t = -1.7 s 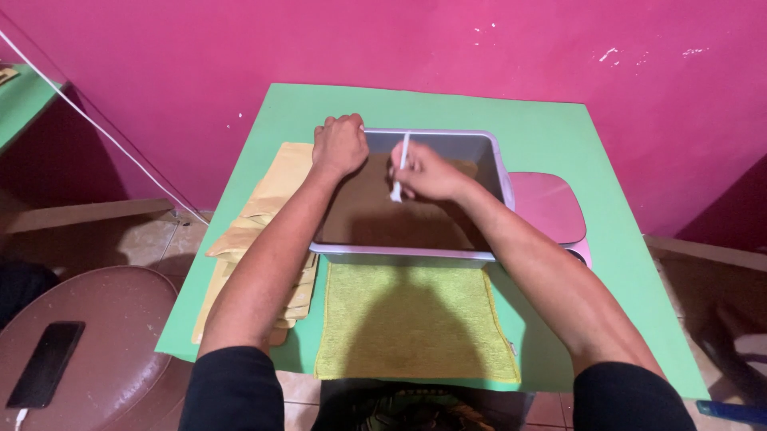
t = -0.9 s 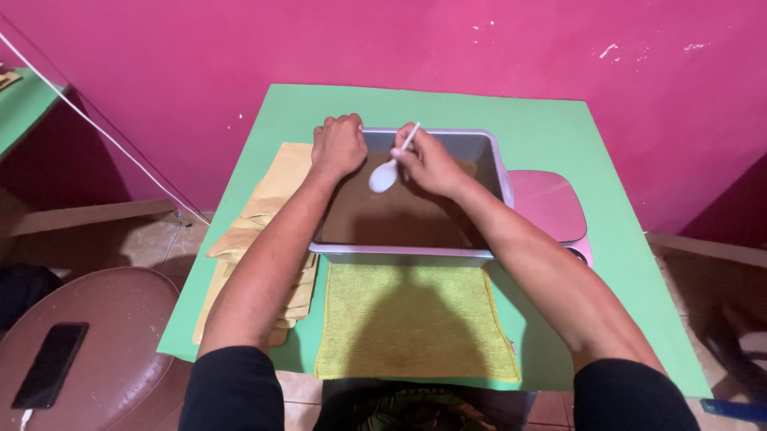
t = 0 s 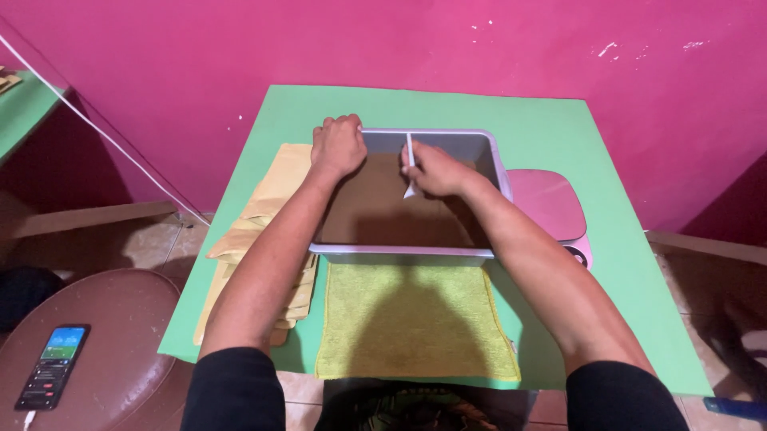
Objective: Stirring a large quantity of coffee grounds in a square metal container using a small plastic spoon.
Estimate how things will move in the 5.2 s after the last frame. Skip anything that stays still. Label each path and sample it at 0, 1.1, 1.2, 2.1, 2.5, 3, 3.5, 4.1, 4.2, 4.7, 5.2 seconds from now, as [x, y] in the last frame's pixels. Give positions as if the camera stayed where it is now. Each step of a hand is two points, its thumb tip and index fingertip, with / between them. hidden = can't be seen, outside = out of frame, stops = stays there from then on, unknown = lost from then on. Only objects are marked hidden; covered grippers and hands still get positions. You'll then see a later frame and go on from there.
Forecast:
small white plastic spoon: [411, 171] [422, 130] [419, 145] [414, 151] [405, 150] [402, 156] [396, 160] [385, 156] [388, 154] [405, 159] [412, 163]
left hand: [356, 131]/[357, 134] [356, 131]/[357, 134] [356, 131]/[357, 134] [355, 125]/[354, 124] [356, 126]/[355, 126] [357, 127]/[356, 126] [357, 121]/[356, 123] [348, 113]/[354, 120] [348, 113]/[352, 120] [360, 125]/[366, 128] [361, 129]/[365, 133]
right hand: [403, 172]/[406, 165] [417, 138]/[419, 135] [421, 150]/[423, 152] [408, 154]/[410, 147] [404, 149]/[402, 146] [402, 153]/[397, 154] [398, 161]/[390, 164] [382, 156]/[378, 161] [385, 152]/[380, 159] [397, 162]/[397, 171] [411, 162]/[408, 168]

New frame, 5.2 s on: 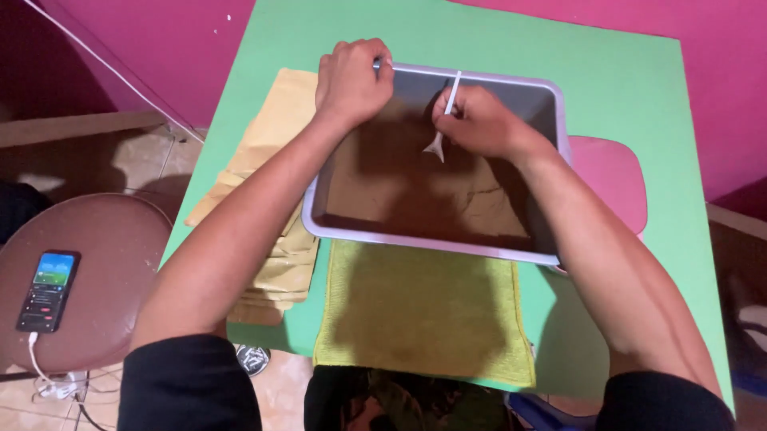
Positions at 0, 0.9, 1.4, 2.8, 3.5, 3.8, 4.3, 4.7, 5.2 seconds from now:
small white plastic spoon: [445, 121] [477, 120] [480, 127] [520, 114] [507, 155] [491, 140] [479, 118] [486, 143] [481, 142]
right hand: [443, 120]/[439, 128] [479, 115]/[477, 105] [480, 128]/[472, 126] [521, 105]/[519, 104] [503, 148]/[497, 139] [488, 135]/[481, 122] [483, 107]/[473, 97] [486, 141]/[479, 128] [480, 140]/[478, 127]

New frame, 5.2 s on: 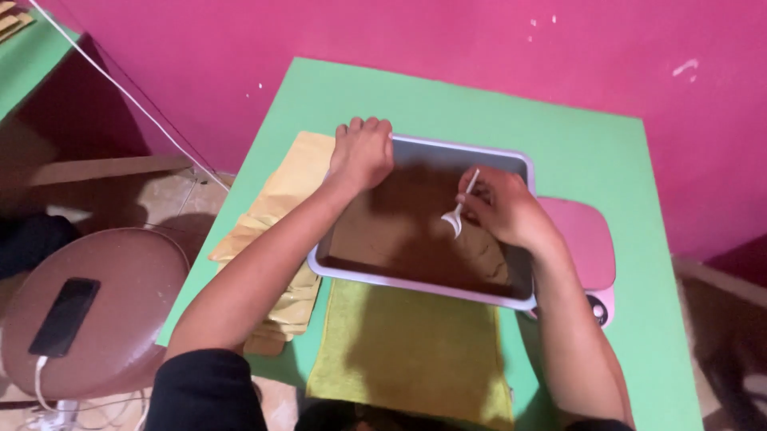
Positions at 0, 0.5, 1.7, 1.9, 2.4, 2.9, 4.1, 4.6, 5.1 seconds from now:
small white plastic spoon: [463, 205] [460, 199] [455, 199] [449, 217] [452, 206] [450, 194] [436, 176] [430, 174] [422, 189]
left hand: [388, 138]/[385, 140] [388, 139]/[386, 138] [385, 136]/[384, 140] [385, 135]/[384, 141] [384, 136]/[385, 139] [383, 138]/[385, 140] [372, 135]/[372, 130] stops
right hand: [461, 203]/[460, 193] [464, 195]/[459, 187] [458, 195]/[456, 184] [446, 220]/[441, 210] [455, 201]/[453, 192] [460, 189]/[456, 179] [437, 174]/[429, 172] [432, 168]/[431, 158] [412, 189]/[412, 181]

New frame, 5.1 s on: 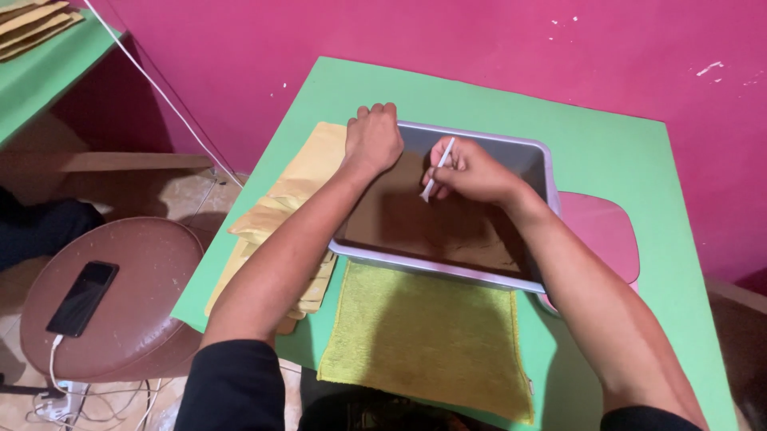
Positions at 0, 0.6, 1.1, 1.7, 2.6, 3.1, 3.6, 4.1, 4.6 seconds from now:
small white plastic spoon: [436, 172] [424, 179] [424, 166] [450, 179] [460, 168] [437, 172] [417, 187] [442, 154] [455, 161]
left hand: [389, 127]/[389, 121] [383, 118]/[385, 103] [380, 115]/[382, 103] [383, 119]/[384, 105] [384, 120]/[385, 108] [386, 120]/[388, 109] stops
right hand: [426, 172]/[427, 165] [418, 186]/[415, 176] [427, 165]/[424, 151] [447, 180]/[443, 170] [449, 164]/[456, 157] [427, 166]/[428, 161] [412, 178]/[415, 166] [438, 147]/[443, 142] [448, 149]/[453, 139]

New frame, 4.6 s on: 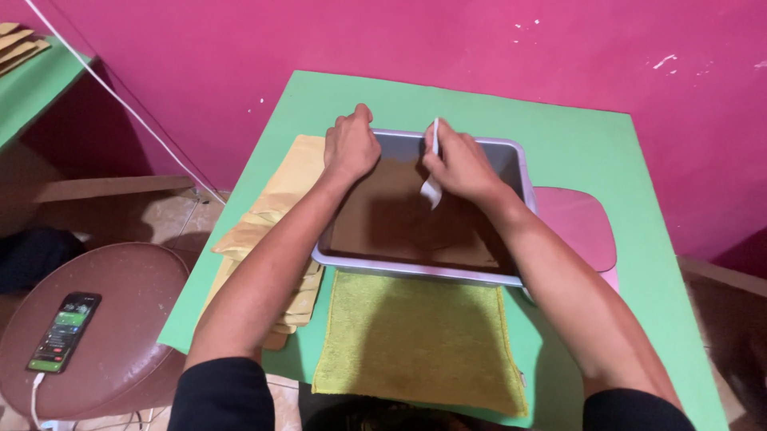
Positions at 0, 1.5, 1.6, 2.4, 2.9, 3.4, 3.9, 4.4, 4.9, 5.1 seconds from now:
small white plastic spoon: [434, 165] [391, 173] [380, 184] [415, 183] [452, 134] [422, 189] [391, 176] [382, 186] [379, 187] [410, 187]
left hand: [365, 132]/[367, 123] [352, 112]/[353, 110] [353, 112]/[353, 110] [362, 122]/[359, 119] stops
right hand: [426, 154]/[431, 144] [389, 168]/[393, 155] [379, 177]/[379, 172] [408, 187]/[414, 182] [465, 154]/[463, 151] [401, 176]/[414, 188] [390, 160]/[391, 161] [379, 163]/[374, 179] [382, 171]/[372, 163] [403, 166]/[397, 157]

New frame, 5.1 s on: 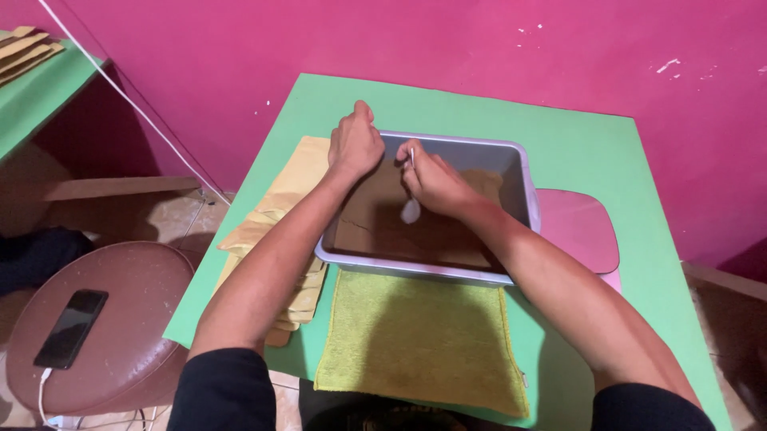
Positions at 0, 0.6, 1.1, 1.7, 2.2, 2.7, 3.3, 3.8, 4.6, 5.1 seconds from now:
small white plastic spoon: [412, 188] [435, 183] [439, 148] [427, 153] [441, 134] [424, 153] [404, 157] [387, 167] [430, 153] hidden
left hand: [368, 129]/[368, 122] [368, 129]/[369, 123] [372, 131]/[371, 127] [373, 134]/[372, 129] [372, 134]/[371, 128] [373, 134]/[373, 128] [363, 122]/[366, 120] [355, 108]/[357, 110] [377, 126]/[372, 127] [375, 129]/[372, 128]
right hand: [406, 167]/[400, 159] [415, 158]/[424, 159] [423, 139]/[432, 144] [420, 145]/[418, 147] [433, 136]/[436, 140] [428, 133]/[422, 144] [404, 151]/[399, 155] [382, 164]/[376, 163] [424, 160]/[433, 169] [461, 141]/[466, 147]

